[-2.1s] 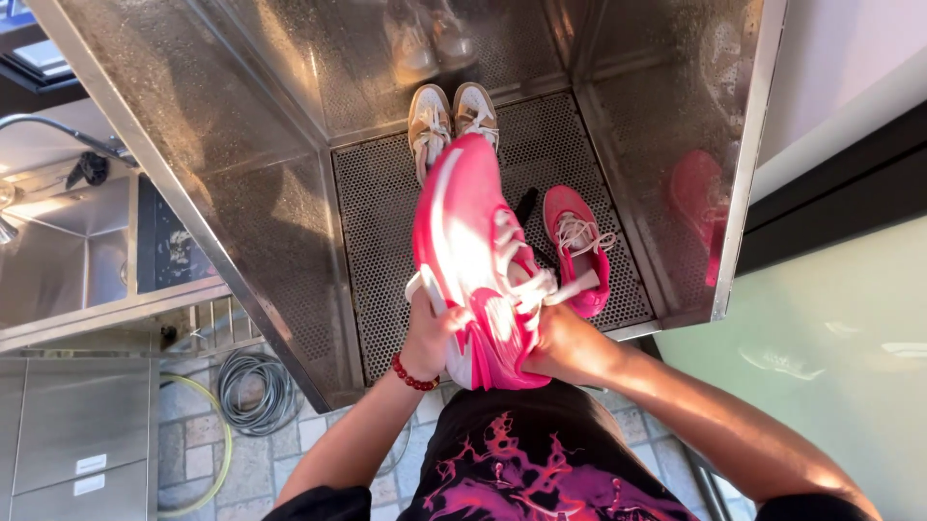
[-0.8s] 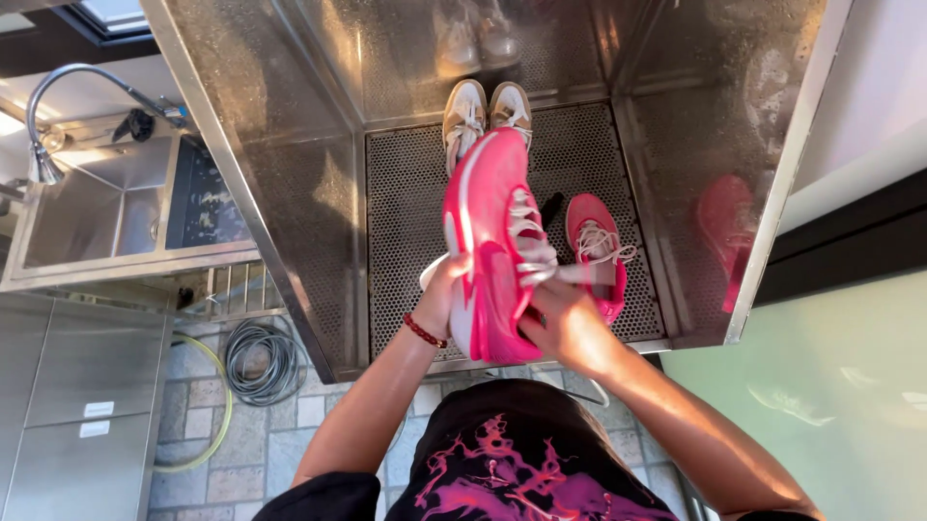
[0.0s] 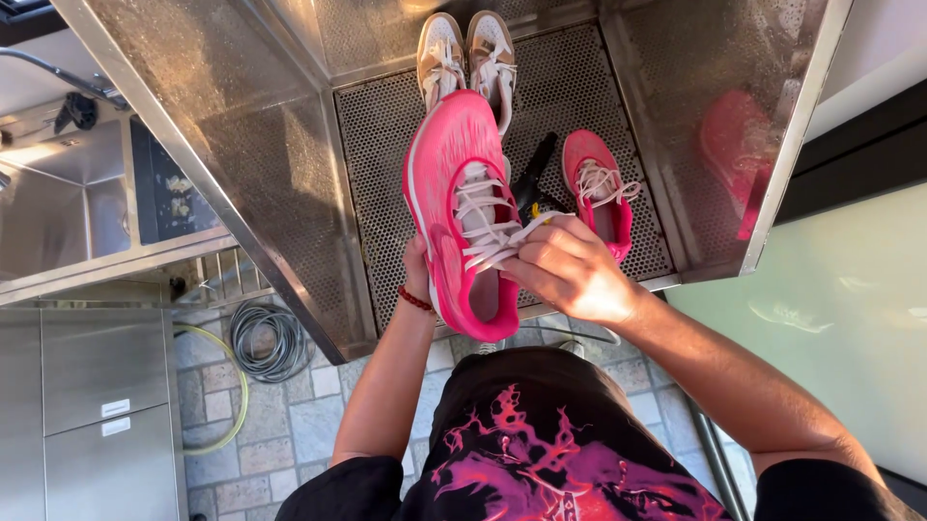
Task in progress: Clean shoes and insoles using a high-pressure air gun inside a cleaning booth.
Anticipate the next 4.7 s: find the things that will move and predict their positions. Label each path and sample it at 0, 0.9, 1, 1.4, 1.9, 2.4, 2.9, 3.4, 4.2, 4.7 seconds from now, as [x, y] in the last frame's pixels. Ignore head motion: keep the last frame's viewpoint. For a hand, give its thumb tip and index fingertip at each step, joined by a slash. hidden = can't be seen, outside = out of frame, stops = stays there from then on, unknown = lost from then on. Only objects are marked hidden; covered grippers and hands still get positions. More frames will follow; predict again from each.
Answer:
pink sneaker with white laces: [463, 217] [473, 109] [476, 88] [501, 106] [481, 107] [451, 157] [413, 202] [388, 223] [393, 225] [388, 204]
white insole: hidden [476, 199] [476, 199] [476, 199] [476, 199] [476, 199] [476, 199] [476, 199] [496, 145] [715, 49]
left hand: [416, 235]/[459, 209] [474, 165]/[425, 81] [481, 153]/[429, 67] [454, 119]/[438, 109] [433, 137]/[462, 126] [423, 180]/[439, 170] [381, 216]/[413, 202] [358, 228]/[379, 218] [368, 232]/[372, 231] [580, 214]/[585, 201]
right hand: [514, 278]/[507, 262] [502, 167]/[497, 157] [493, 170]/[484, 161] [510, 132]/[482, 124] [510, 128]/[490, 120] [488, 182]/[481, 182] [563, 261]/[564, 247] [465, 251]/[482, 224] [512, 213]/[506, 185] [684, 138]/[705, 118]

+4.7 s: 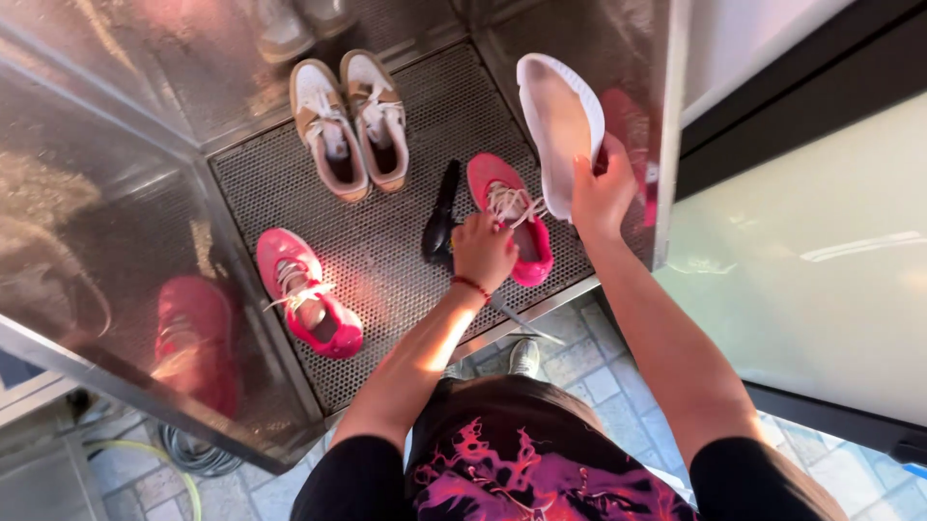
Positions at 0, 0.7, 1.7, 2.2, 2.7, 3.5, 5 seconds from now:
pink sneaker with white laces: [511, 217] [511, 217] [511, 217] [515, 221] [507, 197] [487, 112] [327, 156]
white insole: [562, 133] [663, 230] [682, 246] [669, 251] [578, 274] [542, 178] [515, 277]
left hand: [505, 245]/[507, 231] [508, 227]/[506, 217] [522, 245]/[510, 214] [492, 197]/[485, 186] [491, 177]/[461, 166] [485, 142]/[470, 82] [316, 194]/[295, 146]
right hand: [578, 162]/[593, 139] [617, 259]/[631, 241] [616, 269]/[627, 251] [606, 259]/[626, 244] [573, 263]/[569, 250] [517, 181]/[497, 159] [447, 270]/[442, 226]

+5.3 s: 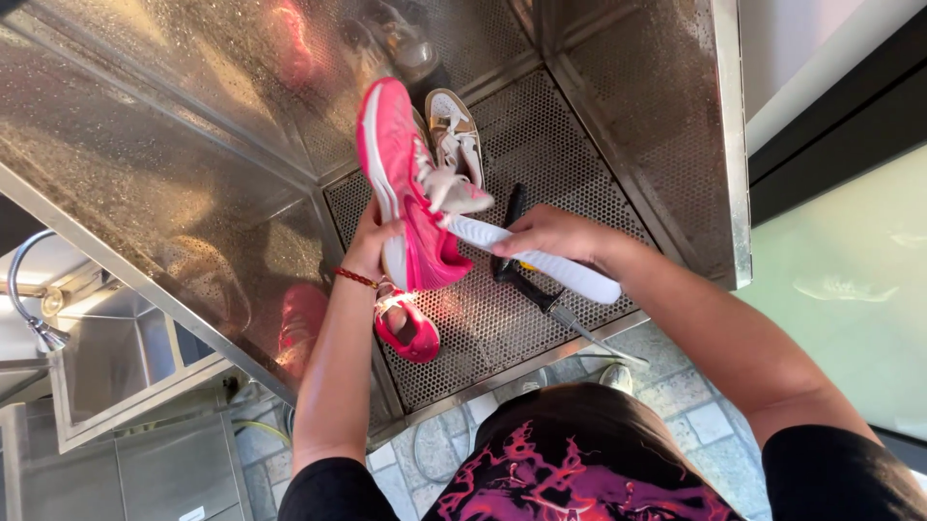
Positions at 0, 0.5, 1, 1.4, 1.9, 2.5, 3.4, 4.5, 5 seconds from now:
pink sneaker with white laces: [413, 188] [422, 216] [430, 231] [441, 245] [445, 241] [449, 254] stops
white insole: [524, 253] [498, 269] [482, 267] [484, 279] [486, 294] [488, 312] hidden hidden hidden
left hand: [404, 225]/[397, 184] [417, 249]/[409, 207] [420, 263]/[427, 224] [418, 262]/[444, 255] [417, 238]/[442, 220] [412, 235]/[459, 221] [432, 269]/[437, 240] [445, 263]/[447, 244] [437, 259]/[446, 254]
right hand: [497, 256]/[500, 252] [486, 285]/[486, 265] [471, 292]/[469, 267] [474, 290]/[477, 283] [480, 265]/[477, 254] [504, 351]/[493, 334] [498, 310]/[497, 301] [470, 310]/[457, 281] [486, 313]/[471, 299]

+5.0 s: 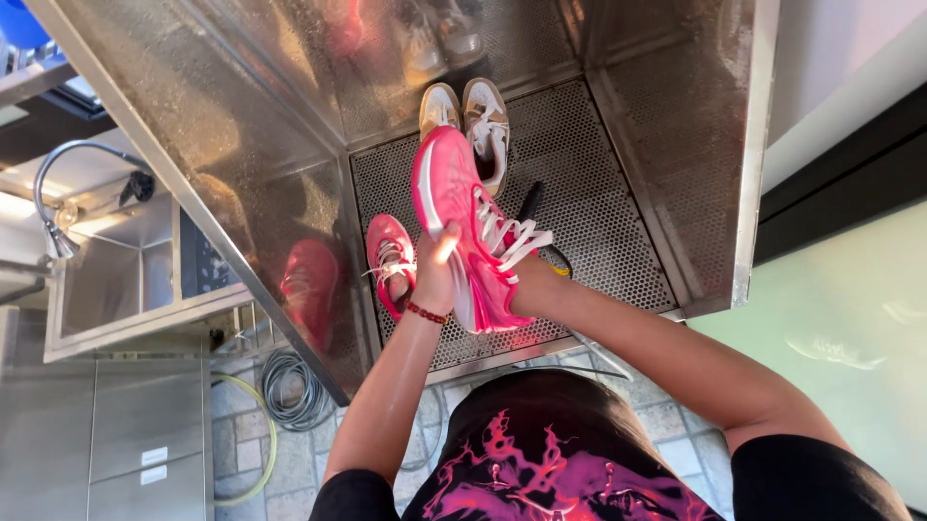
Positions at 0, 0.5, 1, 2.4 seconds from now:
pink sneaker with white laces: [468, 232] [464, 234] [477, 268] [483, 250]
left hand: [452, 228]/[460, 226] [425, 213]/[463, 207] [441, 226]/[481, 221] [443, 242]/[460, 235]
right hand: [490, 289]/[477, 273] [491, 244]/[491, 224] [497, 253]/[512, 248] [509, 328]/[515, 302]

